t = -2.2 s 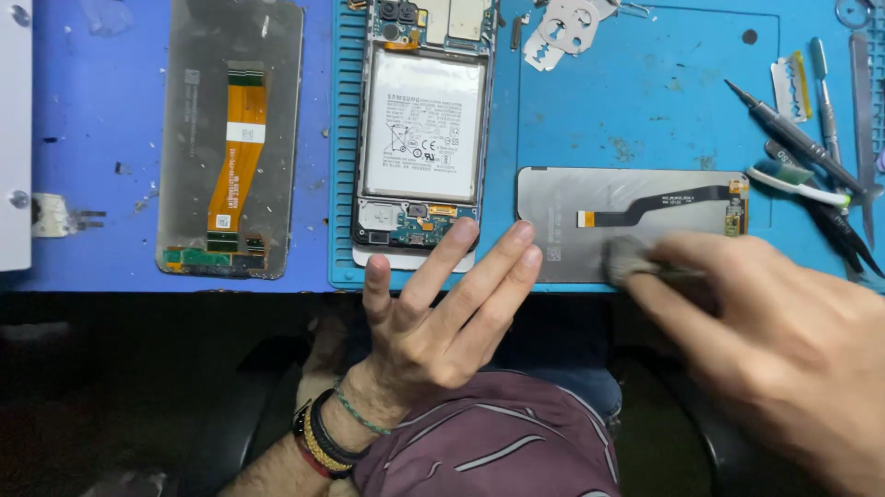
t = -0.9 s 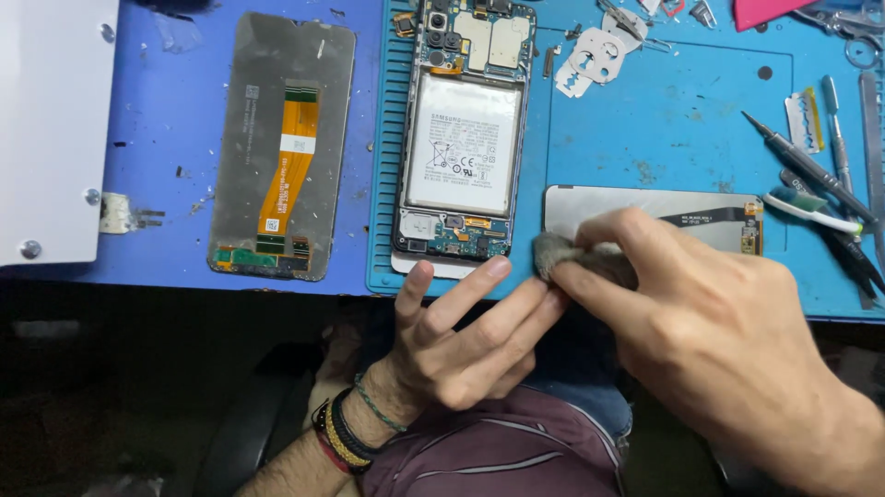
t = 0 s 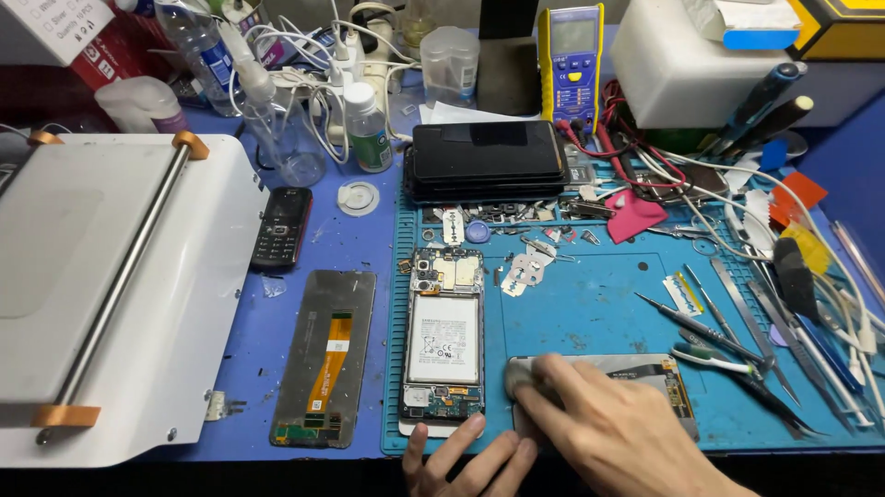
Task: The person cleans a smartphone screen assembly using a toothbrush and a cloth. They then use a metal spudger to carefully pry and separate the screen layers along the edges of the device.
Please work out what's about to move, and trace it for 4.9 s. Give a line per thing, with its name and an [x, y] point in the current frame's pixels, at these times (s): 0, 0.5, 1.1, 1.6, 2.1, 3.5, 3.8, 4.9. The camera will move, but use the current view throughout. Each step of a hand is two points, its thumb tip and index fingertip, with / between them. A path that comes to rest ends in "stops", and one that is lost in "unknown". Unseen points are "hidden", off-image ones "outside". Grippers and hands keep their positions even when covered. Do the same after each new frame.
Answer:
grey cleaning cloth: [523, 377] [534, 401] [545, 414] [634, 458] [659, 479] outside outside outside
black curved tweezers: [758, 391] [758, 391] [758, 391] [758, 391] [758, 391] [758, 391] [774, 395] [775, 293]
left hand: [521, 438]/[533, 444] [527, 455]/[534, 440] [509, 460]/[507, 465] [519, 452]/[537, 441] [525, 443]/[536, 445] outside outside [698, 429]/[695, 385]
right hand: [544, 413]/[522, 377] [560, 430]/[534, 401] [567, 462]/[534, 426] outside/[619, 462] outside/[644, 480] outside [797, 389]/[800, 344] [764, 335]/[790, 335]

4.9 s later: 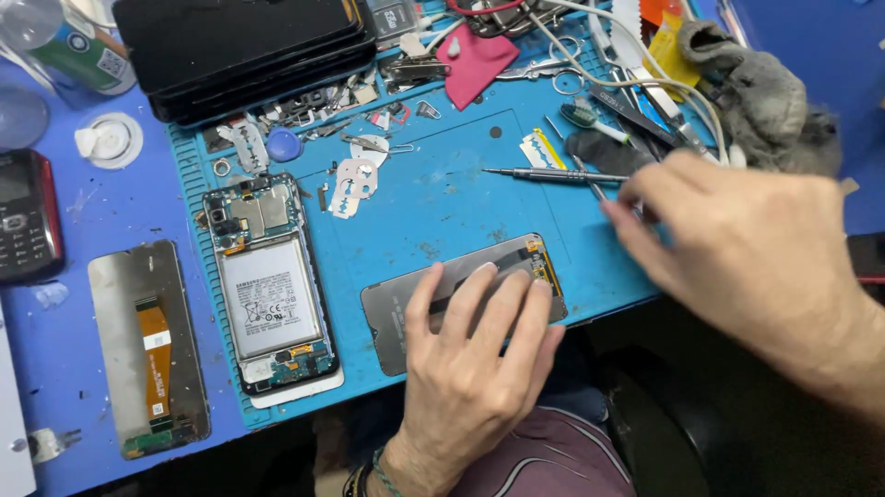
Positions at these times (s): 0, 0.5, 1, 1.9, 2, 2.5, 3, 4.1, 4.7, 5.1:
metal spudger: [584, 171] [639, 182] [626, 187] [602, 198] [621, 206] [698, 238] [750, 240] [744, 399] [752, 367] [783, 315]
phone screen with black flex cable: [463, 304] [471, 313] [460, 324] [464, 340] [469, 347] [468, 321] [459, 337] [463, 319] stops
left hand: [554, 328]/[542, 285] [547, 355]/[552, 298] [530, 364]/[531, 338] [563, 379]/[528, 311] [575, 388]/[522, 299] [554, 342]/[510, 263] [542, 324]/[542, 311] [545, 382]/[546, 371] [572, 361]/[552, 316] [592, 463]/[597, 463]
right hand: [626, 193]/[651, 187] [656, 216]/[685, 200] [815, 126]/[819, 65] [631, 231]/[629, 166] [641, 236]/[632, 183] [670, 235]/[675, 213] [723, 277]/[694, 254] [672, 407]/[700, 409] [765, 355]/[756, 330] [769, 313]/[763, 276]

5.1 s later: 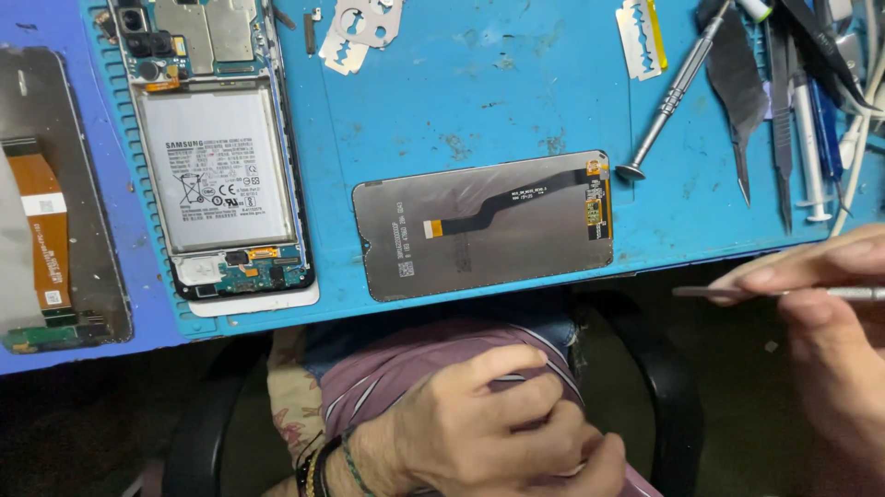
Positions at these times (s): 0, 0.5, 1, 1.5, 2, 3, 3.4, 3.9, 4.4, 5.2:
metal spudger: [816, 293] [808, 171] [805, 129] [787, 176] [777, 207] [749, 243] [763, 241] [752, 247] [776, 117] [679, 160]
phone screen with black flex cable: [483, 226] [486, 239] [485, 229] [475, 237] [471, 238] [472, 241] [473, 241] [472, 237] [475, 236] [481, 241]
left hand: [607, 429]/[619, 434] [613, 261]/[596, 185] [613, 248]/[581, 180] [569, 217]/[591, 174] [552, 206]/[579, 160] [564, 204]/[573, 179] [565, 207]/[577, 172] [569, 205]/[576, 169] [630, 296]/[588, 160] [609, 280]/[579, 158]
right hand: [815, 292]/[829, 251] [761, 173]/[781, 129] [801, 130]/[801, 116] [669, 154]/[704, 142] [673, 163]/[681, 187] [647, 207]/[664, 206] [656, 208]/[661, 214] [655, 178]/[661, 199] [703, 142]/[689, 118] [651, 183]/[639, 173]

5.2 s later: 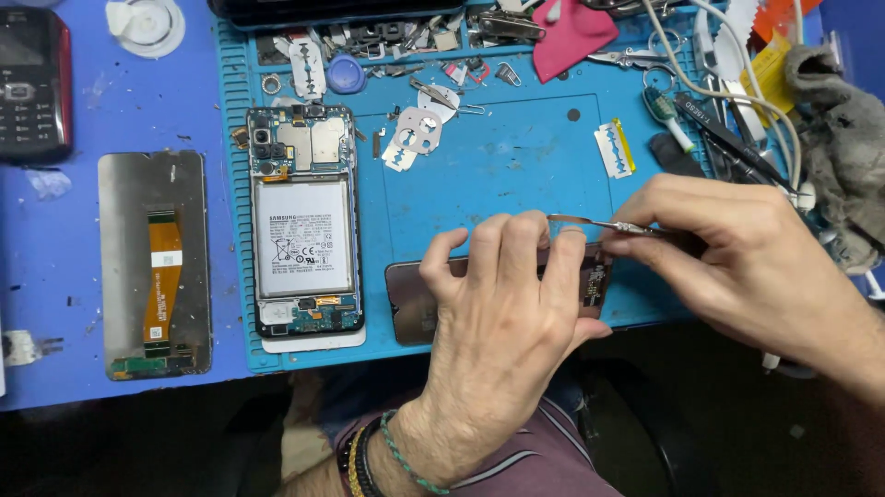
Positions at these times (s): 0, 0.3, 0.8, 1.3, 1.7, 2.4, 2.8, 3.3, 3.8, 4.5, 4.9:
metal spudger: [650, 232] [661, 226] [696, 217] [716, 223] [736, 210] [723, 233] [710, 226] [700, 207] [662, 211] [695, 201] [695, 197]
left hand: [604, 326]/[573, 230] [602, 328]/[579, 240] [600, 326]/[573, 231] [609, 321]/[560, 208] [577, 298]/[587, 248] [564, 255]/[569, 256] [565, 256]/[567, 259] stops
right hand: [631, 248]/[621, 241] [633, 241]/[627, 240] [665, 219]/[656, 214] [665, 223]/[695, 181] [806, 185]/[774, 168] [645, 241]/[679, 218] [647, 242]/[673, 211] [627, 233]/[652, 210] [601, 238]/[624, 223] [629, 224]/[652, 210] [630, 226]/[650, 209]

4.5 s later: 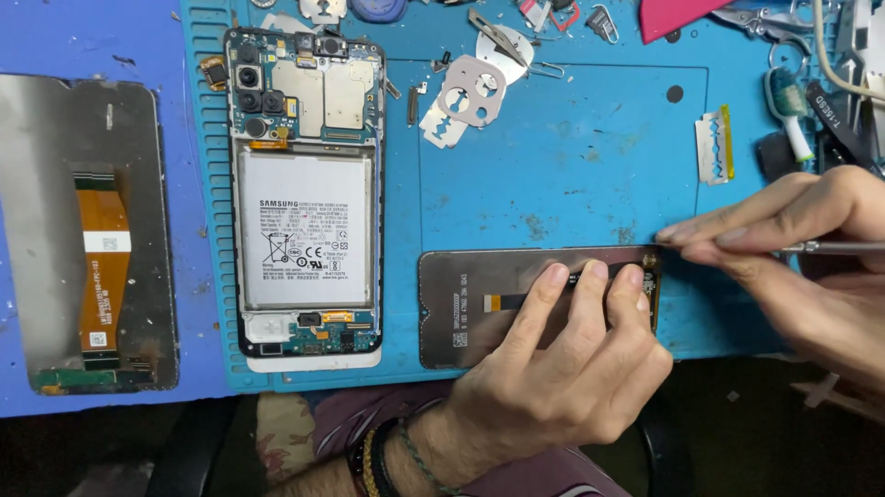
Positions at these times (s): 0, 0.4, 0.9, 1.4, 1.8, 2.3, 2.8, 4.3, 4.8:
metal spudger: [802, 247] [802, 242] [778, 235] [746, 239] [761, 243] [764, 244] [804, 244] [792, 253] [771, 254]
left hand: [634, 300]/[632, 302] [634, 298]/[632, 303] [635, 311]/[630, 305] [637, 318]/[630, 307] [635, 309]/[628, 304] [629, 301]/[627, 304] stops
right hand: [704, 256]/[741, 246] [704, 258]/[737, 244] [679, 256]/[700, 262] [654, 266]/[686, 260] [664, 268]/[695, 260] [663, 264]/[699, 258] [702, 266]/[733, 257] [688, 272]/[721, 264] [673, 274]/[705, 266]

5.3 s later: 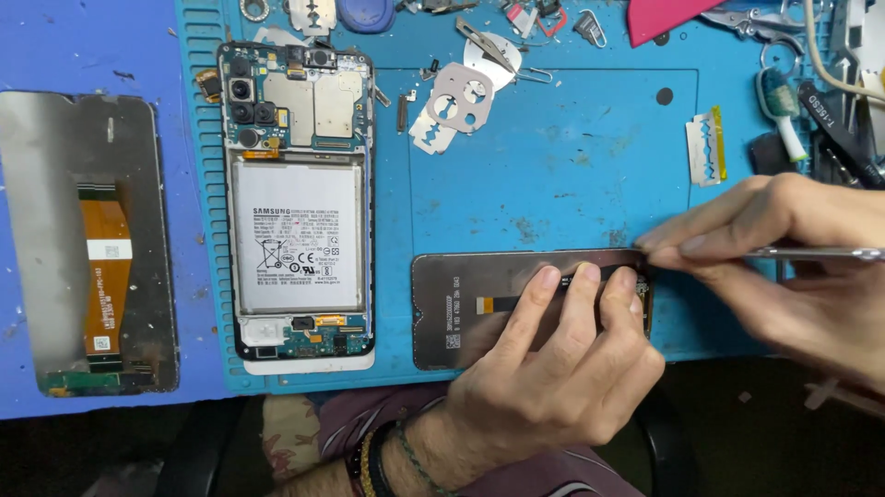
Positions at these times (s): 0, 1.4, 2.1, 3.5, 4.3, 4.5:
metal spudger: [785, 253] [792, 249] [755, 256] [752, 242] [772, 249] [731, 259]
left hand: [625, 299]/[625, 303] [620, 299]/[620, 306] [624, 299]/[619, 306] [630, 313]/[623, 310] [625, 310]/[626, 306] [630, 320]/[621, 314]
right hand: [673, 269]/[715, 263] [683, 273]/[718, 264] [664, 276]/[695, 269] [652, 264]/[681, 260] [653, 271]/[690, 271] [639, 274]/[665, 272]

